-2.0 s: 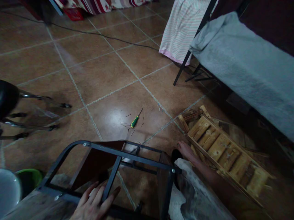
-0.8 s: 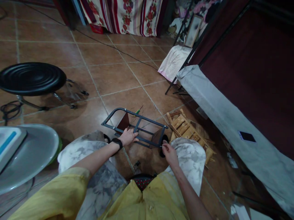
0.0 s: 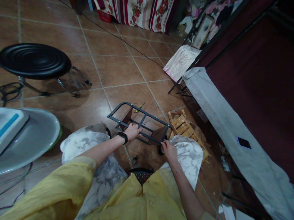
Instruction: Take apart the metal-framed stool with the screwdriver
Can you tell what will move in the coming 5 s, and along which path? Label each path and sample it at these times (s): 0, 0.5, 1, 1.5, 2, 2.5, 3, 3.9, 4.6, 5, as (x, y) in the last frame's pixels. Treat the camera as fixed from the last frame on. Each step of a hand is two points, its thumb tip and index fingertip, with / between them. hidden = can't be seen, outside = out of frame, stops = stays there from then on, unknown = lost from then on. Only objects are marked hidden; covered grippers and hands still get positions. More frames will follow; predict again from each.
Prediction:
right hand: (162, 143)/(163, 144) (163, 143)/(163, 145) (163, 145)/(162, 143) (162, 144)/(162, 145) (162, 143)/(163, 147) (161, 142)/(161, 147) (163, 145)/(161, 143) (165, 143)/(163, 141) (164, 144)/(162, 142) (170, 141)/(168, 140)

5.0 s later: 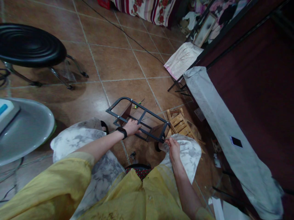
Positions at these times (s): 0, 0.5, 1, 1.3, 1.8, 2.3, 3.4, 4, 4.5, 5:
right hand: (170, 138)/(168, 138) (169, 139)/(168, 138) (167, 139)/(165, 137) (164, 141)/(162, 138) (163, 141)/(161, 139) (163, 141)/(162, 141) (162, 140)/(162, 140) (162, 139)/(162, 140) (161, 140)/(161, 141) (162, 142)/(160, 140)

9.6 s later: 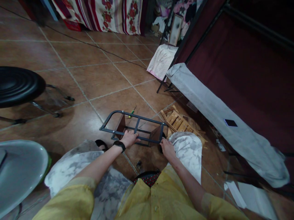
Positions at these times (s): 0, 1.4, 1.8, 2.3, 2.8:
right hand: (161, 143)/(161, 144) (160, 143)/(161, 142) (161, 139)/(162, 139) (163, 123)/(164, 124) (163, 123)/(163, 123)

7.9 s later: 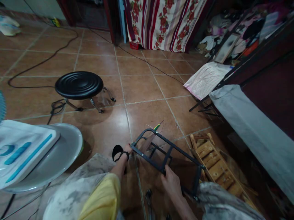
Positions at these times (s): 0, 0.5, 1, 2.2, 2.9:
metal-framed stool with brown wooden panels: (166, 162) (166, 158) (172, 150) (138, 132) (134, 134)
right hand: (165, 175)/(163, 169) (168, 169)/(167, 170) (187, 160)/(183, 160) (153, 157)/(151, 155) (157, 166)/(155, 167)

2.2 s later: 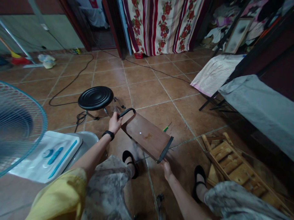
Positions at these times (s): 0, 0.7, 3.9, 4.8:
metal-framed stool with brown wooden panels: (145, 134) (140, 137) (149, 146) (153, 147)
left hand: (122, 118)/(121, 116) (119, 123)/(115, 115) (170, 171)/(165, 150) (174, 174)/(169, 153)
right hand: (161, 159)/(159, 157) (166, 168)/(164, 169) (177, 209)/(177, 211) (177, 207)/(175, 208)

